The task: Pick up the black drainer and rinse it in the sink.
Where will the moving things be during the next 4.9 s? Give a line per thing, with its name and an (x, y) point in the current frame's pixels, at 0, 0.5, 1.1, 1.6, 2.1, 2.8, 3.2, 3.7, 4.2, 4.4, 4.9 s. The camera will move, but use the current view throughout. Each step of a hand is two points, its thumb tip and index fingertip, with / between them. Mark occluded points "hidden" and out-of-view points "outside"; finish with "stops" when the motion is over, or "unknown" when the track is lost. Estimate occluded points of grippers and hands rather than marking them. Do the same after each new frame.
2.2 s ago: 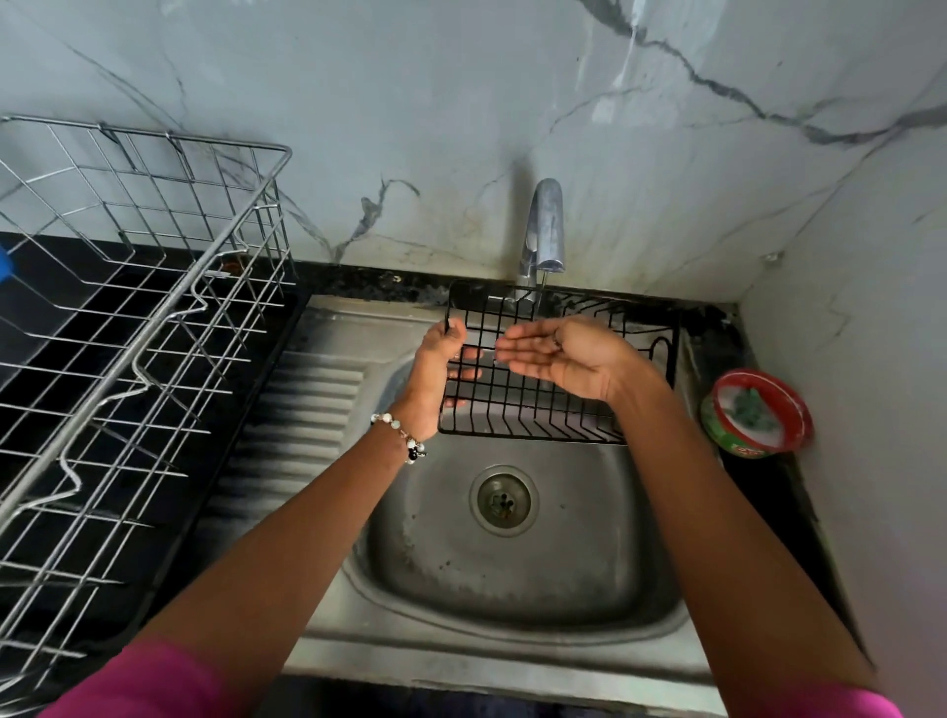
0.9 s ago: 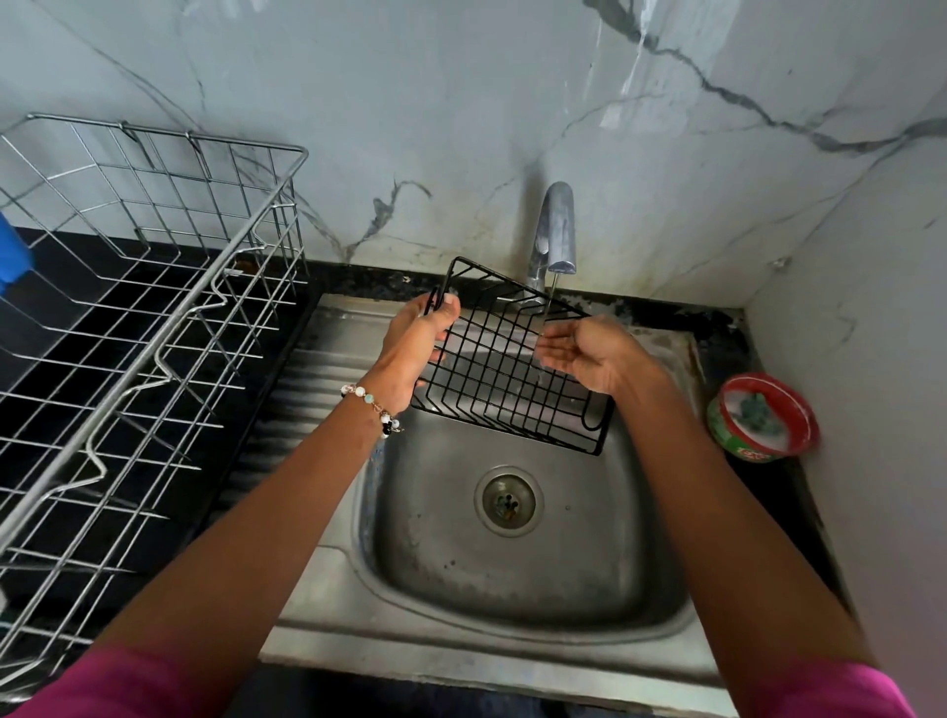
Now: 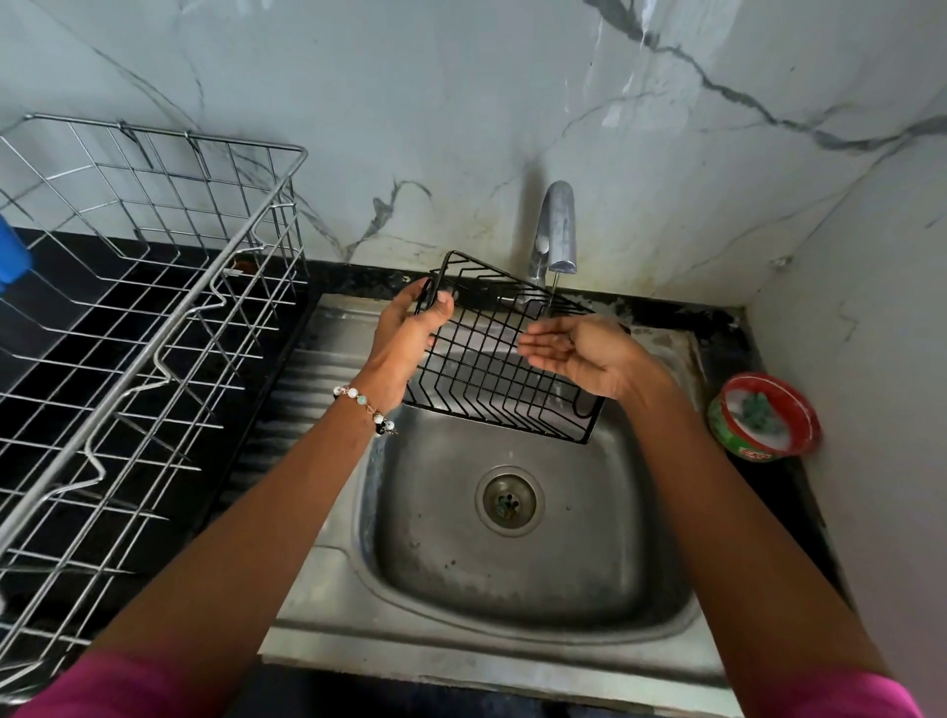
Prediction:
black wire drainer basket: (496, 351) (549, 334) (550, 338) (531, 330) (519, 406) (492, 422) (484, 397) (474, 397) (463, 402) (465, 406) (475, 410)
chrome faucet handle: (521, 299) (521, 299) (521, 299) (521, 299) (521, 299) (521, 299) (521, 299) (521, 299) (513, 287) (521, 292) (536, 265)
left hand: (452, 298)/(441, 285) (471, 353)/(459, 298) (474, 366)/(451, 291) (460, 352)/(437, 277) (472, 326)/(459, 320) (483, 337)/(448, 343) (465, 330)/(435, 300) (414, 335)/(415, 342) (404, 344)/(395, 342) (414, 345)/(397, 342) (422, 354)/(403, 349)
right hand: (557, 344)/(530, 334) (571, 336)/(544, 333) (545, 350)/(511, 340) (563, 341)/(539, 342) (558, 320)/(529, 323) (588, 349)/(561, 345) (559, 322)/(532, 311) (536, 330)/(520, 331) (496, 318)/(492, 299) (499, 324)/(493, 308) (525, 292)/(514, 281)

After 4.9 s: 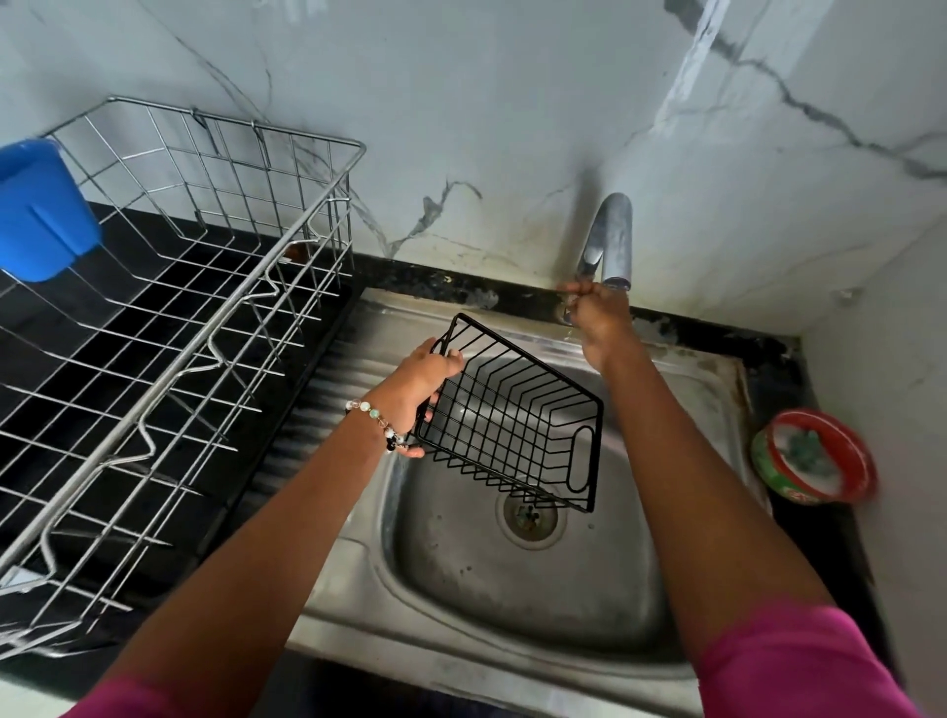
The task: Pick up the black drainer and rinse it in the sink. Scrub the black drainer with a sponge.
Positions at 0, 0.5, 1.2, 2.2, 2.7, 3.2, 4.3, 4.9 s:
black wire drainer basket: (507, 419) (546, 434) (601, 445) (602, 445) (602, 442) (602, 453) (579, 459) (583, 475)
small green sponge: (805, 450) (805, 450) (794, 442) (812, 430) (823, 429) (815, 412) hidden (510, 397)
left hand: (460, 358)/(441, 350) (499, 373)/(493, 362) (537, 387)/(534, 391) (538, 385)/(535, 388) (537, 385)/(534, 392) (533, 392)/(529, 401) (489, 379)/(496, 383) (498, 386)/(498, 374)
right hand: (569, 303)/(559, 291) (600, 402)/(585, 394) (783, 450)/(789, 433) (816, 438)/(814, 424) (804, 438)/(825, 423) (810, 418)/(799, 400) (505, 486)/(469, 476) (548, 433)/(524, 409)

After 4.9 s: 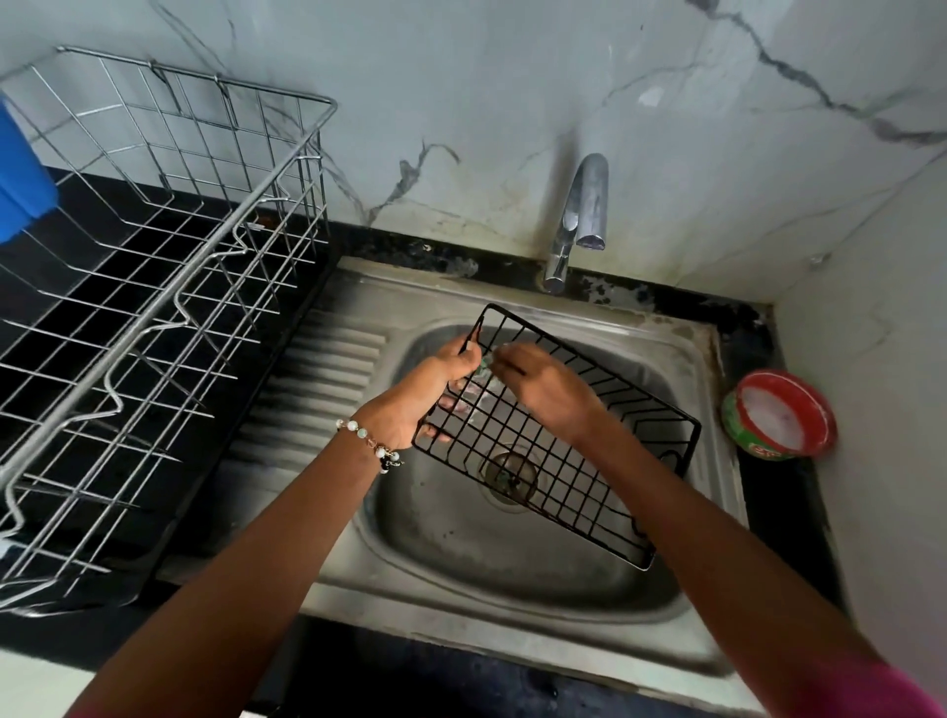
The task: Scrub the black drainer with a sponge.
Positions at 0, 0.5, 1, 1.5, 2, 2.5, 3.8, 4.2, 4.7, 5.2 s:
black wire drainer basket: (559, 435) (553, 421) (551, 411) (544, 407) (539, 406) (547, 410) (549, 407) (555, 409) (556, 405) (551, 400)
small green sponge: (488, 363) (501, 361) (500, 386) (479, 443) (488, 422) (484, 361) (483, 402) (473, 416) (472, 389) (505, 390)
left hand: (476, 349)/(477, 339) (468, 333)/(472, 331) (465, 332)/(470, 331) (464, 329)/(467, 326) (460, 327)/(461, 324) (463, 328)/(470, 324) (468, 332)/(471, 325) (475, 333)/(477, 327) (477, 326)/(481, 322) (466, 326)/(473, 322)
right hand: (526, 396)/(502, 373) (527, 399)/(509, 374) (494, 410)/(490, 400) (484, 447)/(470, 434) (500, 423)/(480, 416) (513, 404)/(493, 374) (508, 402)/(485, 395) (491, 412)/(465, 399) (486, 399)/(468, 388) (517, 395)/(502, 379)

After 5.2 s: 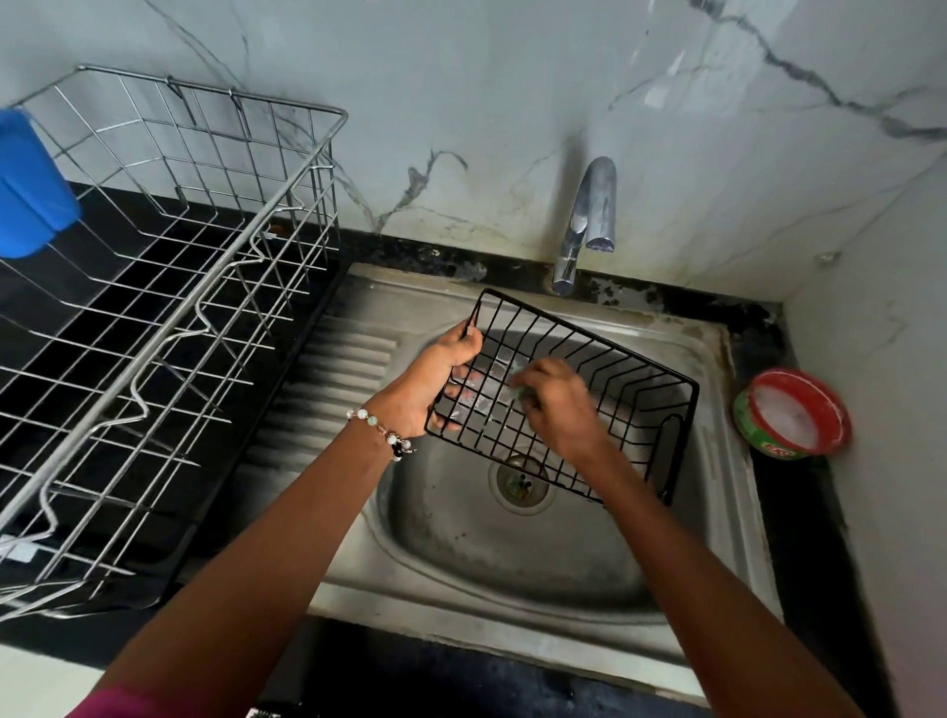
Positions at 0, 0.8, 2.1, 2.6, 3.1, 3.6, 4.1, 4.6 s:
small green sponge: (516, 392) (508, 401) (498, 392) (523, 376) (579, 393) (584, 394) (548, 419) (571, 409)
right hand: (528, 396)/(513, 381) (529, 401)/(508, 394) (503, 403)/(495, 386) (525, 384)/(521, 368) (587, 402)/(588, 401) (600, 405)/(593, 394) (565, 425)/(550, 413) (584, 414)/(575, 403)

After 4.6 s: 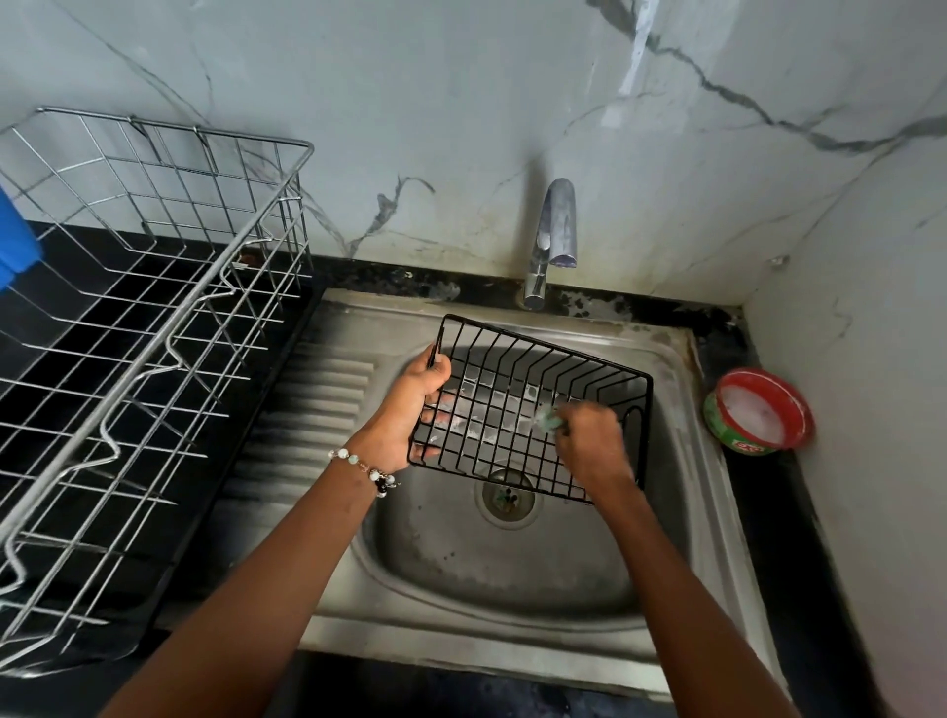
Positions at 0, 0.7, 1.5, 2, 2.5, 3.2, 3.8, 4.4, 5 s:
black wire drainer basket: (531, 410) (528, 401) (534, 411) (543, 411) (535, 409) (524, 400) (531, 405) (542, 399) (536, 389)
small green sponge: (549, 420) (507, 442) (503, 450) (468, 438) (573, 463) (548, 447) (533, 434) (522, 449) (574, 440)
left hand: (448, 352)/(458, 348) (446, 343)/(457, 343) (449, 351)/(454, 337) (463, 352)/(465, 339) (445, 345)/(458, 337) (439, 342)/(448, 340) (447, 346)/(451, 338) (461, 372)/(449, 315) (460, 389)/(444, 310)
right hand: (562, 424)/(553, 414) (527, 448)/(517, 439) (515, 460)/(502, 452) (476, 439)/(466, 432) (584, 452)/(573, 453) (549, 452)/(550, 447) (543, 442)/(545, 438) (525, 450)/(521, 446) (591, 446)/(582, 432)

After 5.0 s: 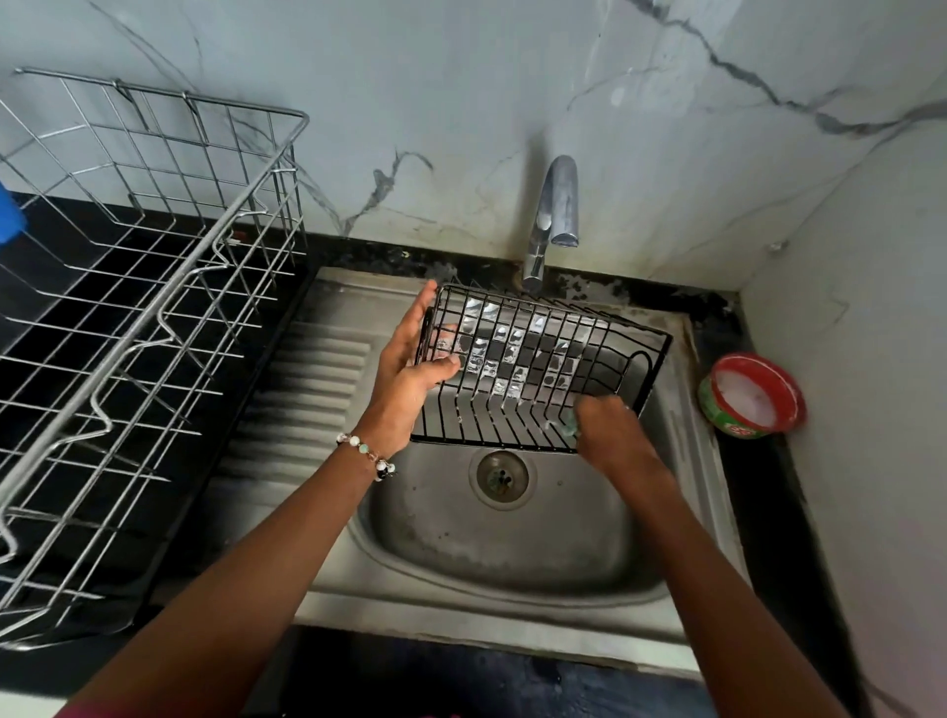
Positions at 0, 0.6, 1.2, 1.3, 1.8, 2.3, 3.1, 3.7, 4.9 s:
black wire drainer basket: (534, 370) (544, 369) (550, 365) (553, 366) (537, 368) (535, 369) (544, 377) (520, 360) (486, 392)
small green sponge: (570, 422) (471, 425) (492, 406) (444, 426) (576, 433) (460, 431) (448, 423) (516, 434) (466, 415)
left hand: (458, 369)/(442, 289) (459, 356)/(440, 292) (461, 354)/(439, 290) (464, 354)/(441, 292) (453, 352)/(432, 290) (457, 354)/(433, 294) (468, 359)/(448, 302) (449, 326)/(428, 286) (462, 353)/(437, 355)
right hand: (587, 428)/(578, 414) (500, 433)/(468, 419) (505, 422)/(485, 402) (464, 426)/(436, 411) (598, 448)/(570, 418) (491, 450)/(457, 425) (481, 438)/(443, 417) (541, 439)/(504, 421) (468, 427)/(454, 404)

